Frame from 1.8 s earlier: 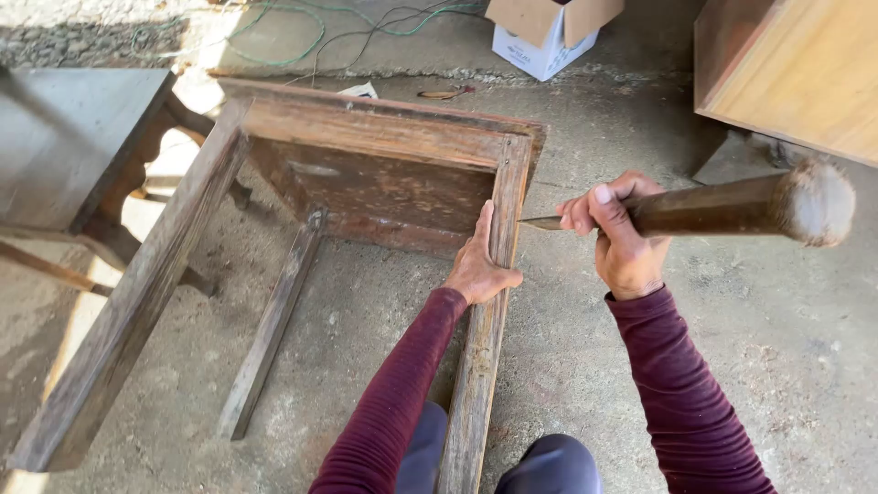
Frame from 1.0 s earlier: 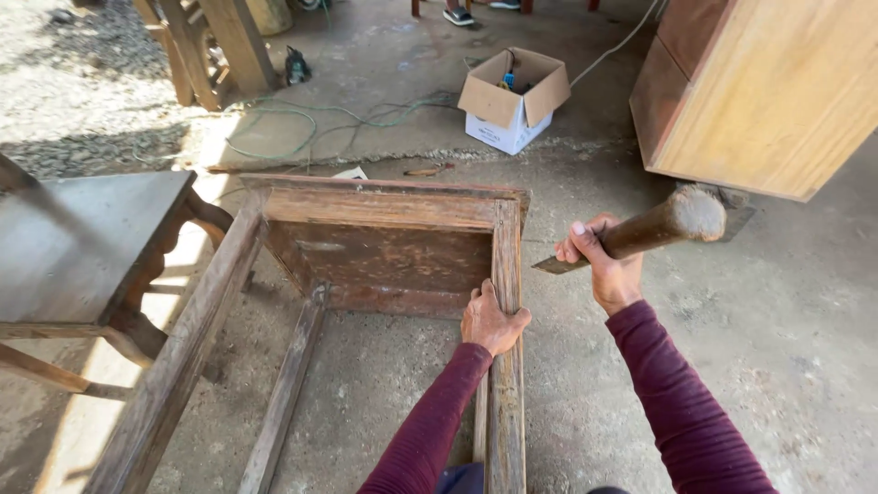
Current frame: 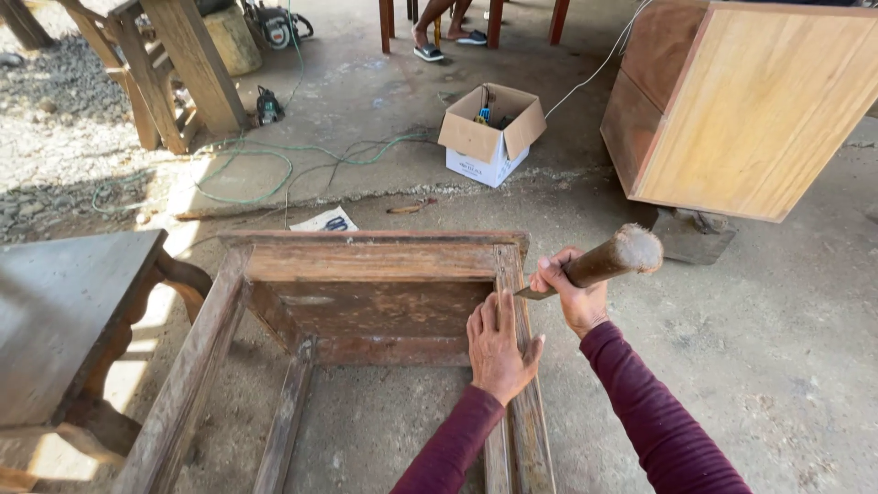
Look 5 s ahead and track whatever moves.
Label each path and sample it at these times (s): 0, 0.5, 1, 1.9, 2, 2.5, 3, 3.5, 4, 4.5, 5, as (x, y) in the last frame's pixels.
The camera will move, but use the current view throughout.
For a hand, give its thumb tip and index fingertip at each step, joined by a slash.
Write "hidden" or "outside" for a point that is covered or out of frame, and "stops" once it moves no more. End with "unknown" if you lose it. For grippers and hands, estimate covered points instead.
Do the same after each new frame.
large chisel with wooden handle: (593, 266) (545, 236) (538, 242) (567, 485) outside (538, 408) (557, 387) (552, 483) (537, 341) (536, 380) outside
left hand: (537, 336)/(503, 289) (511, 263)/(513, 257) (510, 284)/(518, 273) (543, 478)/(549, 436) outside/(557, 482) (554, 427)/(532, 363) (560, 398)/(542, 352) (563, 487)/(526, 409) (518, 374)/(523, 340) (512, 408)/(515, 346) outside
right hand: (542, 261)/(553, 273) (507, 234)/(521, 236) (498, 247)/(512, 252) outside outside (484, 455)/(507, 432) (510, 430)/(528, 418) outside (501, 384)/(520, 373) (496, 430)/(513, 412) outside

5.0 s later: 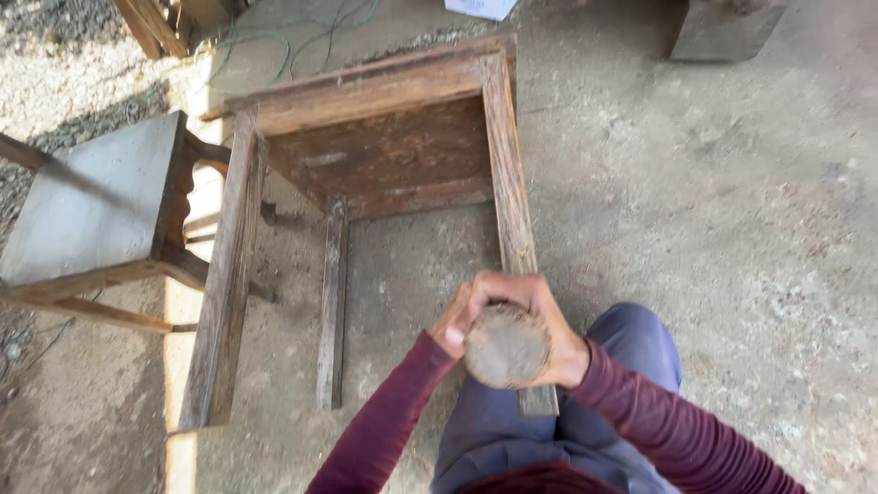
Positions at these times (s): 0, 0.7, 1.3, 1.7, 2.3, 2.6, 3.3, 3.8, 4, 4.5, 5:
large chisel with wooden handle: (505, 336) (474, 142) (473, 237) (502, 136) (517, 177) (511, 177) (513, 162) (502, 177) (511, 169) (525, 197) (527, 160)
left hand: (499, 321)/(516, 289) (493, 182)/(491, 152) (494, 223)/(495, 208) (492, 173)/(488, 153) (506, 228)/(507, 194) (500, 220)/(502, 188) (511, 199)/(507, 164) (507, 215)/(496, 167) (510, 203)/(501, 159) (509, 229)/(508, 174) (516, 211)/(519, 180)
right hand: (459, 336)/(485, 325) (441, 156)/(473, 106) (444, 257)/(450, 227) (452, 148)/(475, 144) (465, 195)/(482, 181) (461, 203)/(479, 185) (470, 180)/(483, 173) (461, 206)/(477, 166) (466, 187)/(480, 173) (478, 214)/(495, 200) (480, 174)/(496, 159)

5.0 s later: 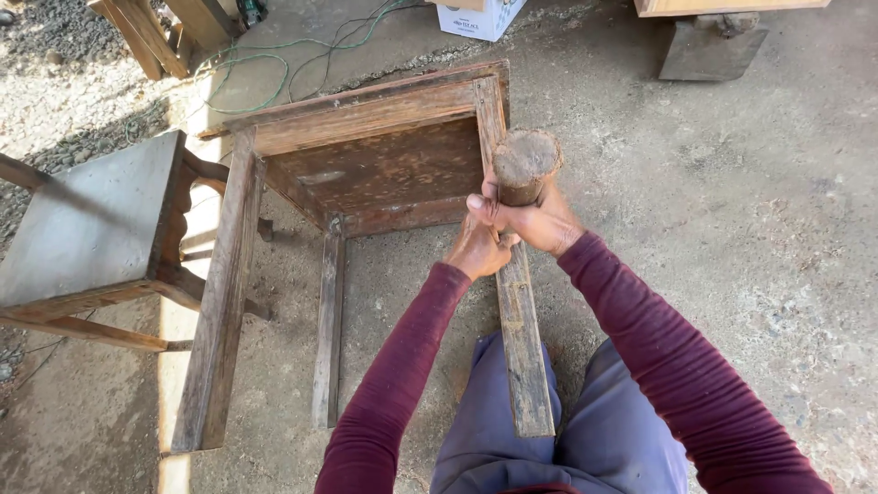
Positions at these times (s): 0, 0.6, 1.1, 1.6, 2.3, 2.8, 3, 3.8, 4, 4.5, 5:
large chisel with wooden handle: (520, 188) (486, 184) (491, 159) (496, 195) (488, 178) (498, 190) (504, 255) (481, 179) (473, 174) (470, 257) (462, 163)
left hand: (512, 236)/(514, 206) (505, 214)/(505, 185) (492, 185)/(478, 141) (501, 219)/(490, 174) (502, 204)/(490, 167) (499, 230)/(491, 185) (512, 271)/(498, 224) (486, 217)/(486, 186) (497, 215)/(494, 202) (502, 246)/(516, 230) (506, 184)/(508, 178)
right hand: (472, 206)/(489, 190) (444, 208)/(466, 196) (448, 182)/(461, 172) (458, 215)/(460, 196) (446, 191)/(461, 180) (455, 207)/(467, 199) (455, 267)/(472, 259) (454, 201)/(462, 158) (548, 198)/(536, 179) (551, 268)/(505, 290) (550, 268)/(500, 296)

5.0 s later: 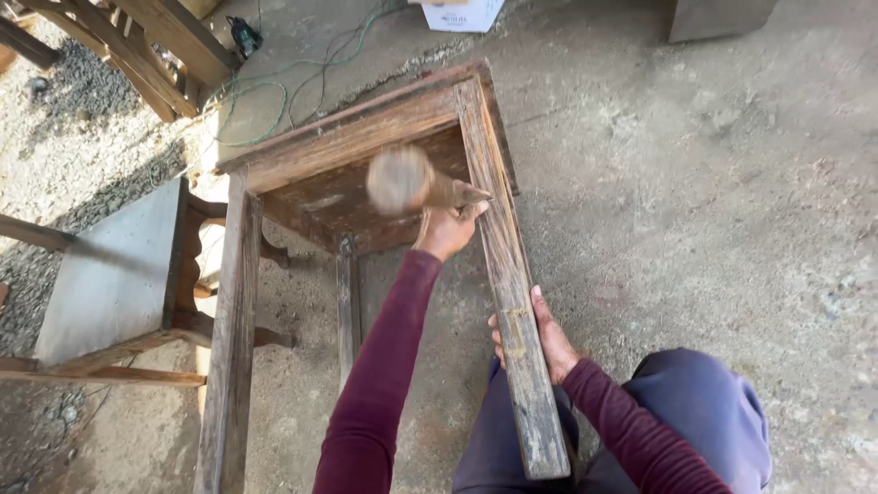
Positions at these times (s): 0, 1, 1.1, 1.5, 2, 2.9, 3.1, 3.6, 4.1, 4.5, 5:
large chisel with wooden handle: (436, 191) (481, 341) (467, 340) (436, 273) (478, 325) (445, 294) (456, 301) (465, 397) (475, 337) (546, 350) (569, 372)
left hand: (485, 206)/(486, 199) (505, 299)/(513, 288) (509, 314)/(511, 300) (501, 280)/(509, 274) (508, 306)/(507, 295) (493, 279)/(497, 272) (490, 288)/(497, 271) (491, 344)/(499, 334) (513, 349)/(519, 332) (497, 339)/(499, 332) (494, 360)/(505, 350)
right hand: (541, 290)/(493, 324) (541, 290)/(497, 316) (537, 292)/(498, 316) (539, 292)/(496, 308) (537, 289)/(497, 309) (538, 291)/(494, 317) (540, 288)/(494, 322) (533, 296)/(497, 314) (547, 300)/(508, 320) (546, 288)/(513, 307) (550, 292)/(533, 291)

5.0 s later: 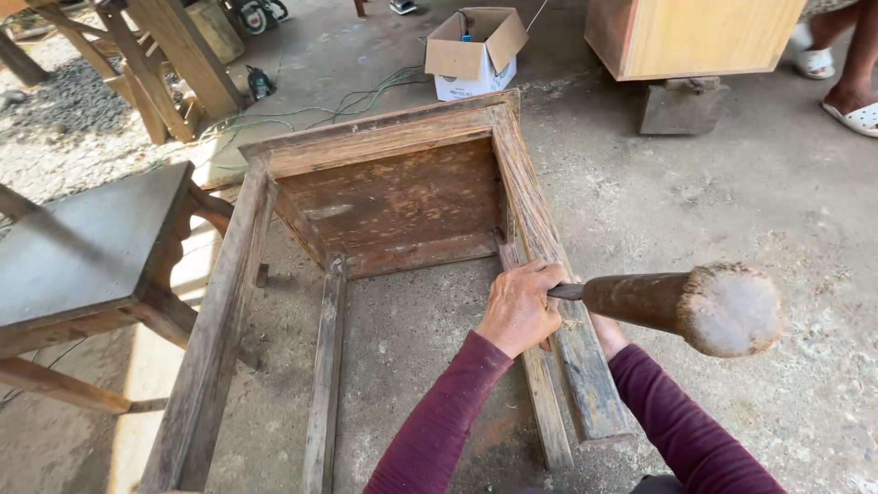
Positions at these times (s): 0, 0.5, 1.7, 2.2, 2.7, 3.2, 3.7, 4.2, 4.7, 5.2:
large chisel with wooden handle: (638, 299) (604, 221) (553, 207) (560, 235) (611, 469) (547, 172) (583, 319) outside (530, 162) (569, 144)
left hand: (550, 298)/(567, 281) (583, 256)/(577, 209) (566, 213)/(545, 180) (585, 269)/(565, 224) (600, 448)/(595, 441) (572, 209)/(546, 173) (509, 312)/(546, 287) (583, 264)/(589, 253) (558, 218)/(542, 187) (557, 237)/(546, 227)
right hand: (577, 280)/(556, 283) (559, 254)/(563, 241) (526, 232)/(526, 210) (548, 257)/(534, 219) (614, 475)/(618, 438) (528, 199)/(539, 199) (610, 302)/(591, 287) outside/(608, 446) (528, 190)/(527, 191) (558, 166)/(555, 176)

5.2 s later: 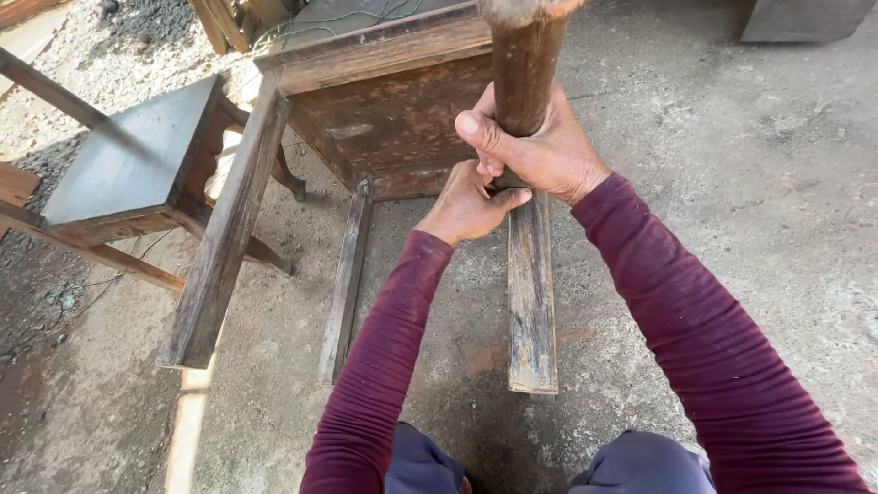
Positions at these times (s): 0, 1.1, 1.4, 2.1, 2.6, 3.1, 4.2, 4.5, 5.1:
large chisel with wooden handle: (523, 89) (525, 223) (481, 322) (505, 134) (487, 149) (478, 323) (414, 187) (451, 205) (428, 450)
left hand: (526, 197)/(520, 185) (527, 242)/(524, 204) (508, 304)/(510, 279) (504, 201)/(503, 183) (504, 213)/(506, 201) (492, 314)/(502, 272) (482, 232)/(481, 226) (483, 239)/(487, 231) (495, 371)/(494, 352)
right hand: (462, 128)/(478, 136) (516, 242)/(518, 206) (515, 298)/(512, 280) (492, 197)/(495, 189) (486, 208)/(489, 193) (518, 301)/(492, 284) (483, 228)/(478, 222) (484, 240)/(493, 231) (496, 395)/(475, 358)

